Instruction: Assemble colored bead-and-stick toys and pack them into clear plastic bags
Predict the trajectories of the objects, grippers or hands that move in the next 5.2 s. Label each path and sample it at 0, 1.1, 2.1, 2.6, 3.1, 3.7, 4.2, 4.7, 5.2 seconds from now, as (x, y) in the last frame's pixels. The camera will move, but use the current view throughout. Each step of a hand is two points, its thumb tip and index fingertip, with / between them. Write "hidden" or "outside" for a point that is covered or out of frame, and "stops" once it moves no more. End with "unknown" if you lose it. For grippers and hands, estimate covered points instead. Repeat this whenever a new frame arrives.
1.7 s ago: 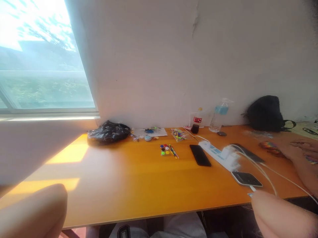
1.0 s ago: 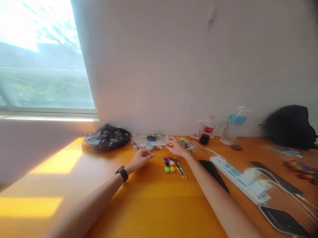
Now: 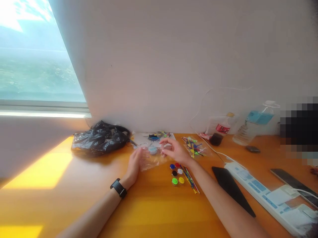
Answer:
clear plastic bag: (152, 157) (153, 178) (124, 184) (127, 181) stops
blue round bead: (172, 167) (172, 167) (172, 167) hidden hidden (172, 169) (167, 163) (170, 169) (172, 168)
left hand: (144, 149)/(147, 151) (149, 150)/(142, 156) (125, 159)/(119, 160) (174, 166)/(173, 142) (170, 137)/(165, 122) (171, 171)/(178, 173) (169, 167)/(169, 164) (172, 172)/(176, 173) (180, 176)/(182, 181)
right hand: (162, 150)/(161, 145) (159, 162)/(160, 162) (169, 144)/(160, 153) (173, 144)/(160, 136) (176, 145)/(164, 131) (190, 179)/(195, 176) (193, 178)/(193, 177) (191, 178)/(190, 176) (194, 186)/(191, 180)

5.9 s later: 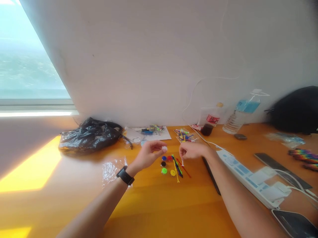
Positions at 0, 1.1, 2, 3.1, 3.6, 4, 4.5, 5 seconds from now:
white round bead: (164, 149) hidden (155, 143) (152, 140) (150, 137) (153, 139) (155, 141) (159, 141)
white plastic stick: (182, 161) (174, 145) (157, 143) (151, 141) (151, 140) (153, 139) (154, 142) (158, 141)
left hand: (168, 149)/(167, 148) (170, 149)/(174, 148) (158, 145)/(156, 143) (152, 142)/(152, 138) (150, 138)/(150, 136) (153, 140)/(152, 138) (155, 142)/(155, 140) (158, 145)/(158, 144)
right hand: (186, 160)/(183, 160) (179, 146)/(179, 146) (156, 144)/(156, 144) (161, 135)/(158, 132) (176, 123)/(179, 147) (161, 136)/(159, 133) (156, 143)/(154, 141) (161, 141)/(160, 142)

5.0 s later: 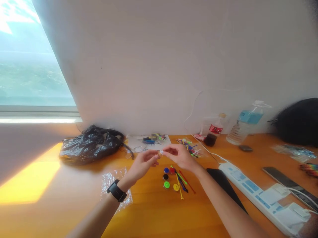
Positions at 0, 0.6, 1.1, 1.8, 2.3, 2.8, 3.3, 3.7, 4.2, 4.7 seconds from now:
white round bead: (161, 152) (170, 159) stops
white plastic stick: (161, 153) (167, 158) (169, 159) stops
blue round bead: (166, 170) (166, 170) hidden hidden (162, 170) (156, 174) (152, 177) (157, 182) (158, 186) (158, 187)
blue plastic stick: (183, 185) (183, 185) (183, 185) (183, 184) (174, 170) (167, 170) (162, 178) (163, 177) (155, 186) (154, 187)
left hand: (160, 157)/(160, 155) (163, 181)/(167, 184) (163, 178)/(166, 183) (165, 177)/(165, 177) (164, 166)/(164, 169) (161, 176)/(160, 172) (155, 179)/(155, 174) (162, 188)/(161, 180) (163, 189)/(161, 184) (163, 191)/(160, 186)
right hand: (163, 152)/(162, 153) (172, 158)/(173, 159) (180, 175)/(179, 172) (182, 178)/(180, 176) (180, 174)/(178, 174) (170, 173)/(172, 171) (163, 184)/(162, 179) (168, 183)/(168, 184) (165, 190)/(162, 191) (164, 190)/(162, 192)

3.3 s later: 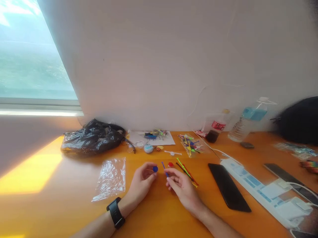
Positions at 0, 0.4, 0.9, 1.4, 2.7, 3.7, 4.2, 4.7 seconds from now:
blue round bead: (155, 169) (160, 174) (162, 178) (161, 179) (158, 157) stops
blue plastic stick: (165, 170) (167, 169) (159, 178) (157, 179) (159, 158) stops
black round bead: (168, 171) (168, 171) (168, 171) (168, 171) (168, 171) (157, 177) (160, 180) (162, 182)
black plastic stick: (185, 171) (185, 171) (185, 171) (185, 171) (185, 171) (186, 170) (180, 163) (167, 178)
left hand: (158, 172)/(158, 167) (166, 180)/(164, 173) (166, 181)/(164, 177) (166, 183)/(163, 179) (160, 187)/(165, 173) (157, 181)/(161, 179) (159, 185)/(165, 177) (162, 185)/(164, 170)
right hand: (166, 177)/(164, 172) (171, 175)/(170, 177) (168, 182)/(165, 184) (167, 183)/(165, 184) (165, 185)/(163, 189) (184, 169)/(185, 172) (185, 166)/(185, 169) (169, 180)/(167, 177)

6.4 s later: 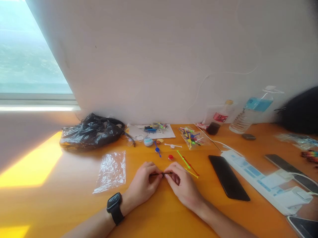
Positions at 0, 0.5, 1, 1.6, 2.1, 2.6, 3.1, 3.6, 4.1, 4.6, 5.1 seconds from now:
black round bead: (163, 174) (149, 147) stops
black plastic stick: (164, 174) (148, 151) stops
red round bead: (170, 157) (170, 157) (170, 157) (170, 157) (167, 165) (164, 173) (160, 182) (162, 181) (162, 180) (160, 181) (159, 183)
red plastic stick: (191, 167) (191, 167) (189, 161) (187, 156) (175, 160) (167, 166) (165, 176) (163, 180) (163, 180) (161, 182) (158, 179)
left hand: (161, 174)/(162, 179) (152, 162)/(155, 164) (159, 174)/(161, 178) (159, 176)/(161, 180) (157, 174)/(159, 166) (154, 185)/(160, 168) (163, 185)/(164, 175) (160, 181)/(165, 186) (160, 180)/(161, 186) (151, 164)/(153, 166) (153, 164)/(155, 171)
right hand: (167, 174)/(165, 175) (163, 187)/(159, 181) (176, 168)/(175, 171) (191, 158)/(191, 162) (180, 158)/(178, 161) (172, 167)/(171, 169) (168, 178)/(167, 177) (167, 179)/(166, 181) (168, 179)/(166, 181) (167, 181)/(164, 179) (163, 194)/(167, 200)

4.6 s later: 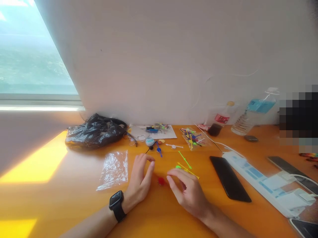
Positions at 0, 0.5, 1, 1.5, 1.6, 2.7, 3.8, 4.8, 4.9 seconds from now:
red round bead: (161, 180) (160, 182) (143, 146) stops
red plastic stick: (162, 181) (159, 178) (144, 146) stops
green round bead: (178, 167) (178, 167) (178, 167) (178, 167) (178, 167) (178, 167) (178, 167) (163, 178) (162, 178)
green plastic stick: (185, 160) (185, 160) (185, 160) (182, 157) (180, 157) (183, 155) (167, 166) (161, 177) (161, 177)
left hand: (152, 163)/(154, 166) (155, 163)/(157, 170) (152, 163)/(155, 164) (162, 176)/(163, 181) (162, 177)/(163, 182) (162, 177)/(164, 182) (159, 166)/(161, 165) (158, 179)/(163, 180) (158, 180)/(164, 180)
right hand: (168, 180)/(165, 178) (164, 193)/(168, 199) (166, 184)/(165, 186) (187, 159)/(187, 162) (187, 159)/(187, 162) (189, 156)/(185, 156) (173, 172)/(164, 165) (166, 176)/(165, 180) (166, 177)/(165, 180)

